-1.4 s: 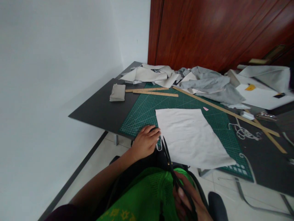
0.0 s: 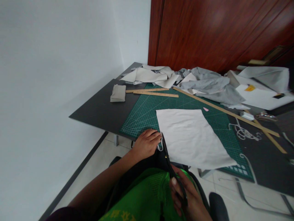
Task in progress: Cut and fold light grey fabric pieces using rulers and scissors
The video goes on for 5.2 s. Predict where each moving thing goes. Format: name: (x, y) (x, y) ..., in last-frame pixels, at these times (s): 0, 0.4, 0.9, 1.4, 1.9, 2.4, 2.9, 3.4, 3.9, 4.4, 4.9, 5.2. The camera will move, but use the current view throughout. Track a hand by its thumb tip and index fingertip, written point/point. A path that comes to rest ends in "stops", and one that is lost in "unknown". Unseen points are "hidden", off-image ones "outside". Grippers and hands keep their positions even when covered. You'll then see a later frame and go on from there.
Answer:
black scissors: (170, 167) (170, 167) (170, 167) (171, 167) (171, 166) (170, 162) (169, 160) (169, 160) (169, 161) (169, 161) (169, 156) (167, 152)
left hand: (159, 141)/(162, 138) (159, 141)/(163, 138) (159, 141)/(162, 138) (159, 140)/(162, 133) stops
right hand: (172, 177)/(168, 166) (171, 177)/(167, 167) (170, 178)/(166, 167) (178, 176)/(170, 170) (178, 174)/(170, 171) (173, 169)/(168, 166) (172, 167)/(167, 164) (172, 168)/(167, 165) (171, 169)/(166, 166) (170, 169)/(167, 165) (173, 162)/(170, 163) (170, 158)/(168, 158)

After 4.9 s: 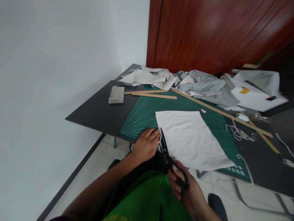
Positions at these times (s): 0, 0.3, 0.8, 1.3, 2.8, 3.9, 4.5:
black scissors: (169, 158) (167, 154) (165, 154) (166, 155) (168, 154) (164, 147) (164, 147)
right hand: (174, 164)/(170, 165) (170, 160)/(168, 160) (168, 161)/(166, 160) (168, 162)/(166, 160) (173, 161)/(169, 160) (166, 152)/(164, 152) (165, 153)/(164, 151)

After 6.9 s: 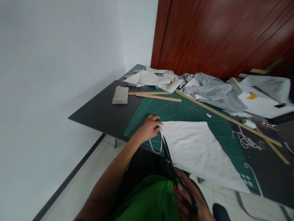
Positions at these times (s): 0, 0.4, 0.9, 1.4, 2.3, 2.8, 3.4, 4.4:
black scissors: (172, 169) (170, 164) (170, 165) (170, 163) (169, 160) (169, 161) (169, 161) (169, 156)
right hand: (178, 183)/(172, 175) (175, 176)/(169, 170) (175, 177)/(169, 171) (176, 173)/(169, 169) (173, 170)/(168, 166) (173, 172)/(168, 167) (172, 173)/(168, 167) (172, 163)/(171, 167)

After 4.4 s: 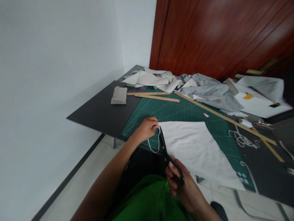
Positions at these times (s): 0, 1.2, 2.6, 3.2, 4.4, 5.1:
black scissors: (166, 155) (166, 154) (166, 147) stops
right hand: (170, 162)/(169, 166) (169, 162)/(167, 162) (168, 152)/(170, 157) (167, 153)/(168, 157) (166, 154)/(166, 155) (167, 150)/(170, 155)

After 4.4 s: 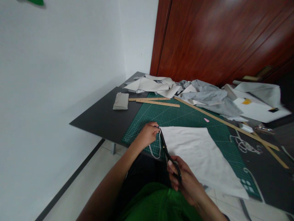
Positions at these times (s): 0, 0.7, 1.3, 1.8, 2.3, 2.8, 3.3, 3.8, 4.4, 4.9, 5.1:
black scissors: (167, 154) (167, 152) (166, 151) (166, 151) (165, 150) (166, 150) (191, 145) (182, 127) (183, 117) (184, 114) (189, 114)
light grey fabric square: (198, 156) (198, 156) (198, 156) (198, 156) (198, 156) (198, 156) (196, 155) (192, 146) (190, 133) (186, 131) (187, 133)
thin fabric strip: (159, 157) (159, 157) (159, 157) (159, 158) (159, 157) (159, 158) (159, 157) (158, 151) (158, 140) (154, 123) (157, 122)
left hand: (155, 131)/(159, 136) (156, 131)/(160, 135) (156, 130)/(161, 134) (156, 131)/(161, 135) (156, 130)/(161, 135) (157, 131)/(160, 135) (159, 131)/(161, 129) (162, 138)/(161, 131) (160, 126)/(159, 128) (159, 98)/(156, 98) (159, 97)/(159, 101)
right hand: (168, 160)/(168, 161) (170, 156)/(172, 161) (167, 154)/(169, 159) (167, 154)/(169, 159) (166, 155)/(166, 157) (170, 154)/(170, 158) (192, 157)/(192, 151) (183, 138)/(183, 134) (179, 122)/(182, 119) (186, 122)/(185, 115) (192, 123)/(189, 116)

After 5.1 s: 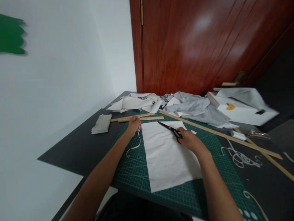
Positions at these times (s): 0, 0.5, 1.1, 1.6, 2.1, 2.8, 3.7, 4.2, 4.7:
black scissors: (174, 130) (175, 132) (175, 132) (173, 130) (174, 132) (211, 133) (208, 136) (209, 140) (209, 140)
light grey fabric square: (171, 152) (171, 152) (172, 153) (170, 153) (168, 154) (158, 143) (162, 153) (162, 153) (157, 149)
thin fabric strip: (140, 143) (141, 147) (220, 132) (221, 139) stops
left hand: (141, 116)/(141, 119) (155, 121)/(151, 125) (157, 131)/(154, 129) (158, 135)/(152, 130) (154, 132)/(153, 132) (144, 124)/(143, 121) (158, 137)/(157, 130) (147, 128)/(146, 127) (143, 125)/(142, 120)
right hand: (179, 139)/(175, 132) (163, 136)/(162, 129) (215, 129)/(231, 126) (171, 133)/(179, 132) (174, 131)/(180, 136) (212, 131)/(216, 139) (207, 134)/(216, 140) (175, 135)/(177, 133) (171, 139)/(177, 135)

